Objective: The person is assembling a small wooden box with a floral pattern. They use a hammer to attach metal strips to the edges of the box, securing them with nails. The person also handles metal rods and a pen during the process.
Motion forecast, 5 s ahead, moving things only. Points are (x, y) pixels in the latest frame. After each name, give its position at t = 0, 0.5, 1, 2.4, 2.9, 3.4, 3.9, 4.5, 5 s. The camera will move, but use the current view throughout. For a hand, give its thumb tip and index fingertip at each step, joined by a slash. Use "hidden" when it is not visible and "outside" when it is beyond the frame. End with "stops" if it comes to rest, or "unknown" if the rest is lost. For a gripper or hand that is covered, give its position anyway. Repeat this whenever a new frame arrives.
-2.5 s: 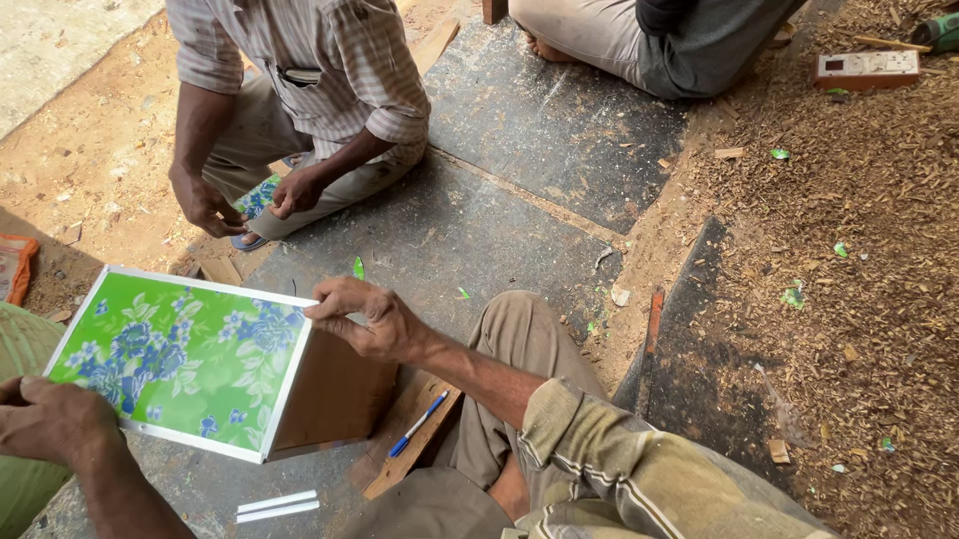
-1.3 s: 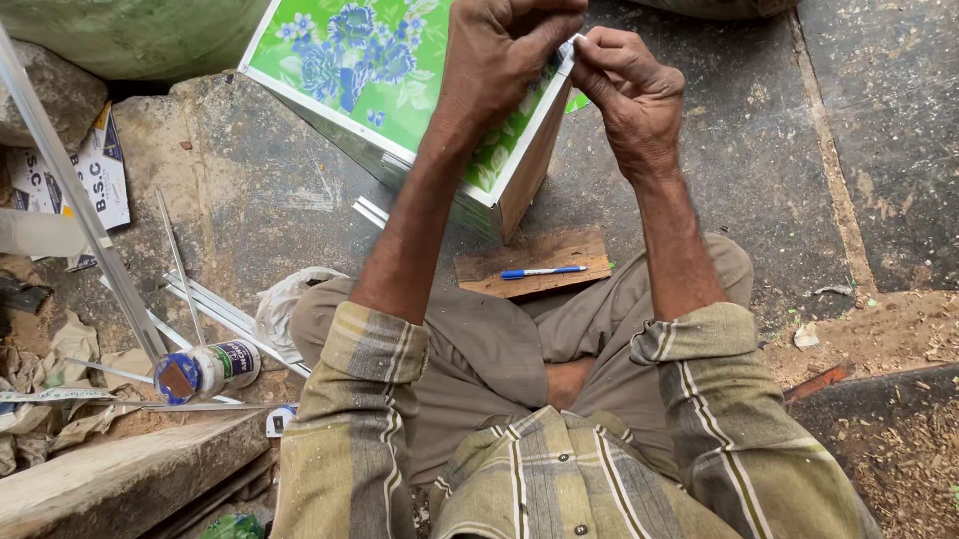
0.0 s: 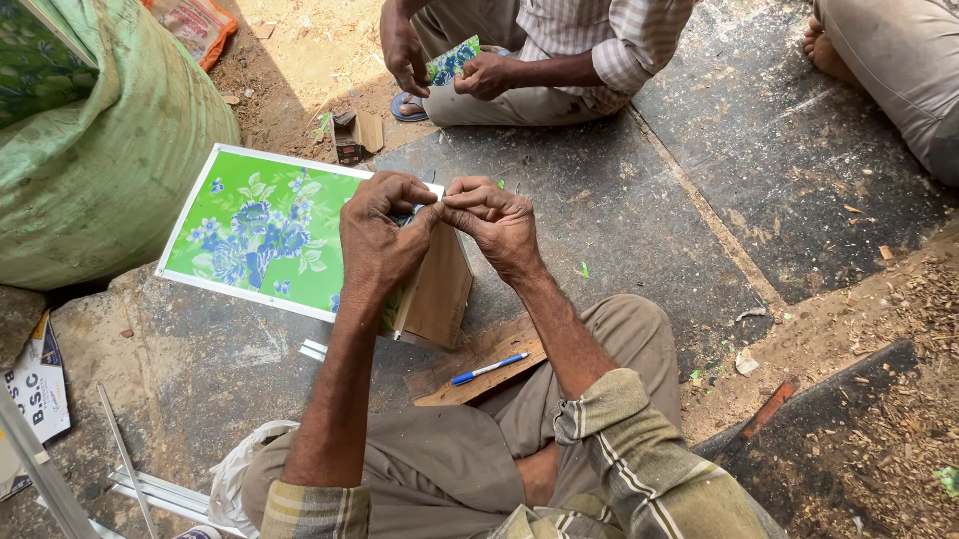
wooden box with green floral pattern: (315, 247) (300, 241) (298, 223) (310, 240) (309, 230) (300, 230) (295, 224) (299, 233) (311, 239)
claw hammer with dark handle: hidden hidden hidden (478, 173) (498, 189) (520, 187) (464, 184) (470, 183) (466, 195)
left hand: (432, 210)/(424, 203) (428, 204)/(422, 205) (403, 206)/(396, 208) (422, 209)/(408, 212) (425, 210)/(410, 218) (419, 209)/(409, 216) (418, 206)/(406, 214) (425, 202)/(419, 202) (411, 181)/(399, 153)
right hand: (448, 214)/(449, 202) (538, 266)/(540, 256) (715, 449)/(723, 449) (478, 190)/(471, 157) (479, 186)/(480, 159) (482, 191)/(493, 186) (425, 200)/(428, 176) (428, 200)/(428, 187) (429, 203)/(432, 186)

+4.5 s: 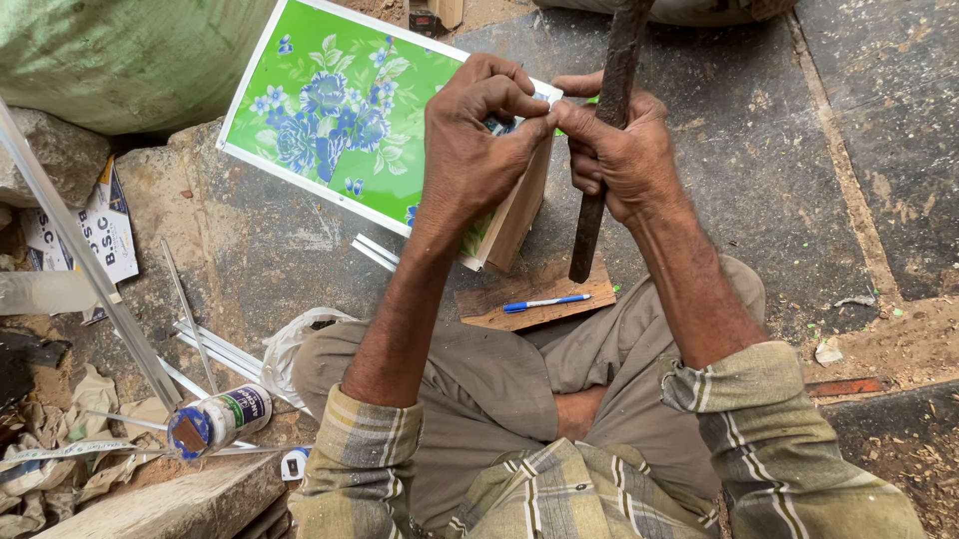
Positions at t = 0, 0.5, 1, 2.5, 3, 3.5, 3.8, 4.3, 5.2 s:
wooden box with green floral pattern: (390, 127) (402, 137) (394, 137) (388, 138) (374, 152) (377, 141) (381, 151) (379, 141) (398, 106)
claw hammer with dark handle: (614, 102) (599, 116) (600, 118) (694, 120) (661, 144) (848, 80) (678, 140) (675, 127) (725, 242)
left hand: (549, 116)/(542, 115) (537, 84)/(534, 42) (537, 88)/(534, 68) (550, 98)/(536, 64) (539, 90)/(533, 71) (538, 108)/(522, 63) (545, 109)/(521, 35) (539, 119)/(519, 50) (560, 107)/(555, 34)
right hand: (556, 115)/(554, 96) (554, 118)/(555, 94) (547, 125)/(552, 102) (682, 120)/(695, 101) (646, 129)/(663, 121) (780, 85)/(773, 94) (656, 117)/(663, 106) (644, 110)/(659, 117) (738, 255)/(740, 248)

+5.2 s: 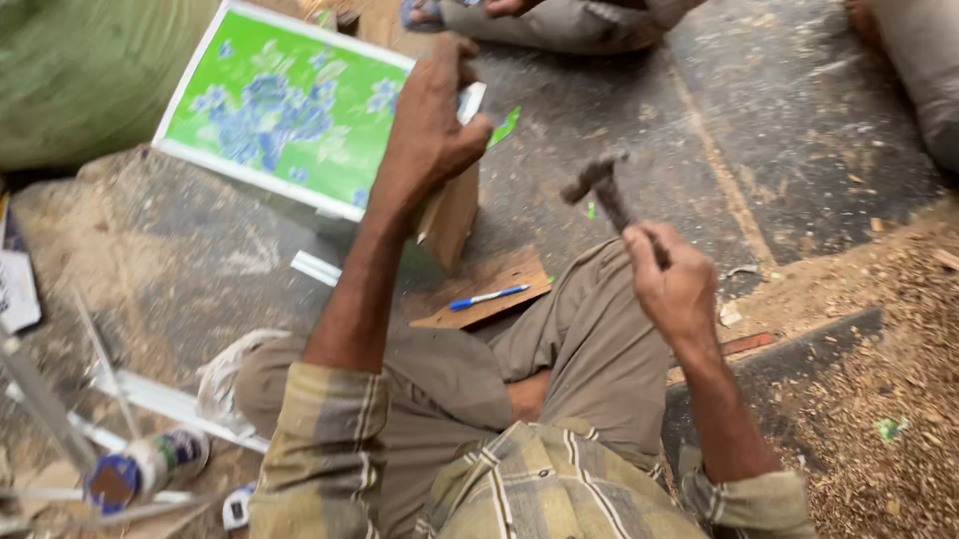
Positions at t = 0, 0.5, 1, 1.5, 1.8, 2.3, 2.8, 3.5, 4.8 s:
wooden box with green floral pattern: (322, 127) (395, 129) (430, 149) (435, 170) (427, 171) (430, 176) (429, 171) (453, 148) (404, 170)
claw hammer with dark handle: (629, 228) (639, 382) (618, 385) (618, 385) (628, 374) (551, 221) (454, 185) (461, 238) (582, 326)
left hand: (474, 120)/(460, 57) (530, 219)/(557, 174) (467, 227)/(415, 196) (403, 215)/(344, 181) (397, 209)/(253, 209) (433, 206)/(318, 197) (439, 205)/(324, 191) (395, 175)/(332, 173) (249, 406)/(261, 411)
right hand: (641, 238)/(642, 232) (648, 388)/(665, 392) (512, 187)/(508, 138) (515, 291)/(510, 263) (622, 396)/(666, 394) (562, 250)/(572, 225) (456, 203)/(459, 182) (488, 231)/(436, 210) (580, 350)/(607, 356)

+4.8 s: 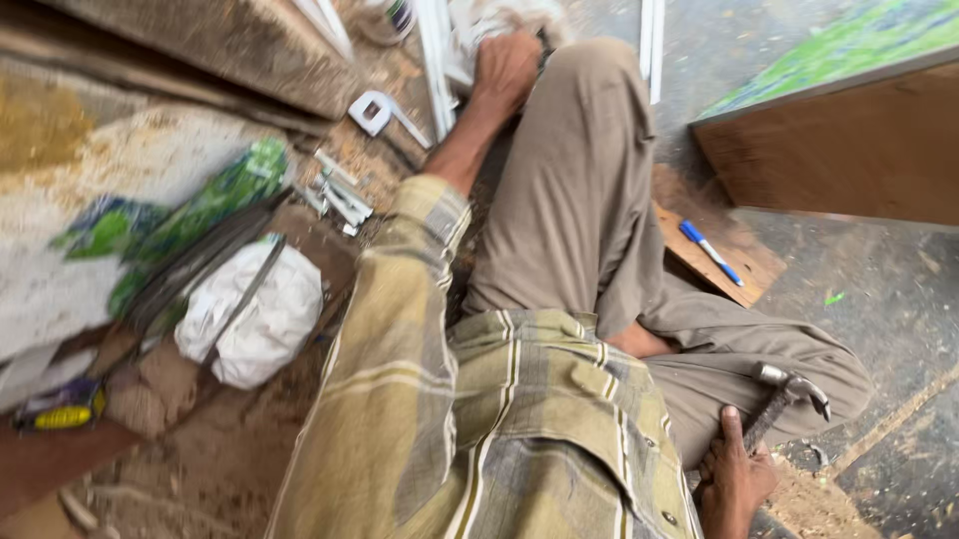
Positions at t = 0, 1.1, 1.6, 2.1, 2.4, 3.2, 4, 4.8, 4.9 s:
wooden box with green floral pattern: (847, 127) (847, 127) (847, 127) (854, 135) (850, 132) (874, 163) (869, 151) (879, 144) (881, 142)
claw hammer with dark handle: (761, 424) (736, 518) (742, 490) (825, 445) outside outside outside (715, 500) (743, 460)
left hand: (525, 60)/(520, 74) (700, 81)/(708, 67) outside outside outside outside (958, 227)/outside unknown
right hand: (721, 419)/(726, 448) (709, 497)/(701, 524) (715, 475)/(707, 493) (814, 470)/(817, 460) outside outside outside (724, 500)/(762, 511) outside

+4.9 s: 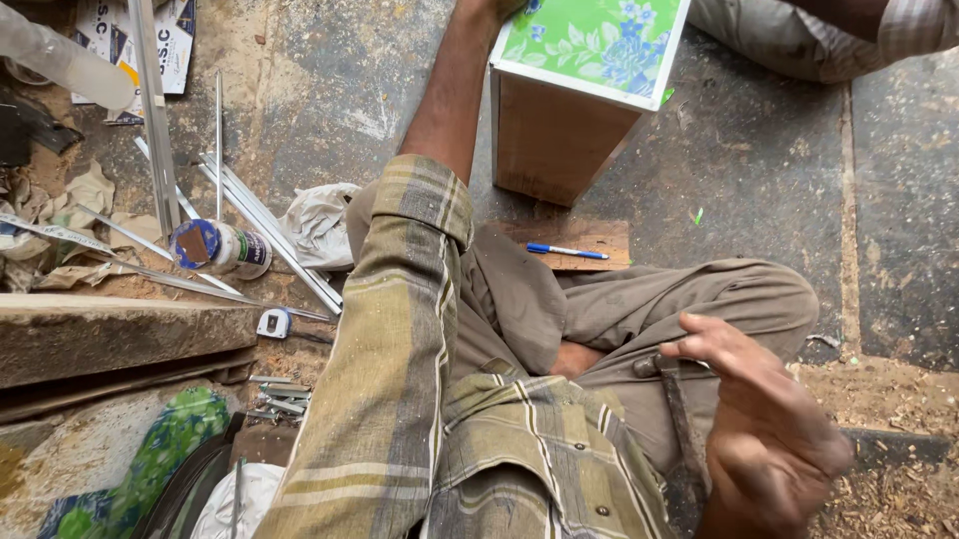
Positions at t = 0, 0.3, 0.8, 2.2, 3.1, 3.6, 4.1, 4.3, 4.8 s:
wooden box with green floral pattern: (577, 87) (582, 92) (588, 99) (582, 71) (582, 71) (582, 71) (564, 67) (550, 58) (549, 51)
claw hammer with dark handle: (679, 416) (679, 416) (679, 416) (679, 416) (679, 416) (701, 429) (717, 439) (722, 398) (917, 150)
right hand: (719, 433)/(714, 374) (824, 471)/(791, 438) (650, 265)/(678, 183) (661, 229)/(677, 216) (649, 261)/(658, 251) (656, 253)/(661, 245) (684, 430)/(717, 450) (690, 407)/(705, 416) (824, 190)/(794, 177)

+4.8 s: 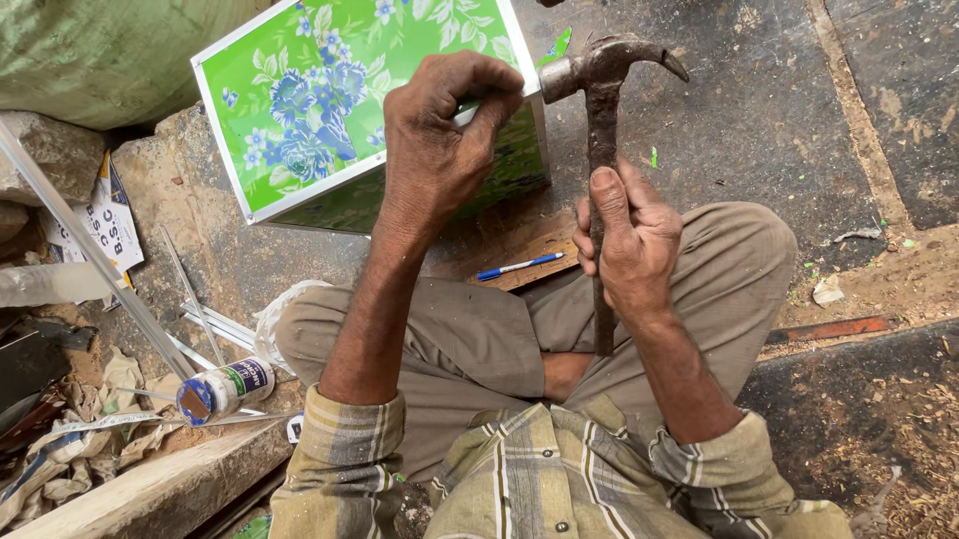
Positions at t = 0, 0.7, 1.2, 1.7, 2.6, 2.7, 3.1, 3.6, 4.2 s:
wooden box with green floral pattern: (372, 112) (367, 106) (367, 105) (356, 99) (386, 97) (362, 91) (371, 87) (374, 101) (407, 128)
claw hammer with dark handle: (602, 172) (594, 160) (631, 144) (647, 117) (649, 96) (674, 74) (641, 127) (614, 181) (564, 196)
left hand: (499, 97)/(498, 91) (495, 91)/(494, 87) (504, 86)/(504, 71) (498, 84)/(469, 24) (461, 125)/(463, 3) (463, 122)/(467, 6) (450, 121)/(460, 9) (455, 129)/(466, 20) (462, 125)/(463, 49)
right hand: (619, 176)/(601, 162) (594, 158)/(576, 171) (630, 158)/(639, 122) (625, 132)/(656, 73) (632, 110)/(652, 60) (635, 109)/(661, 48) (608, 118)/(630, 76) (613, 151)/(593, 157) (578, 176)/(568, 183)

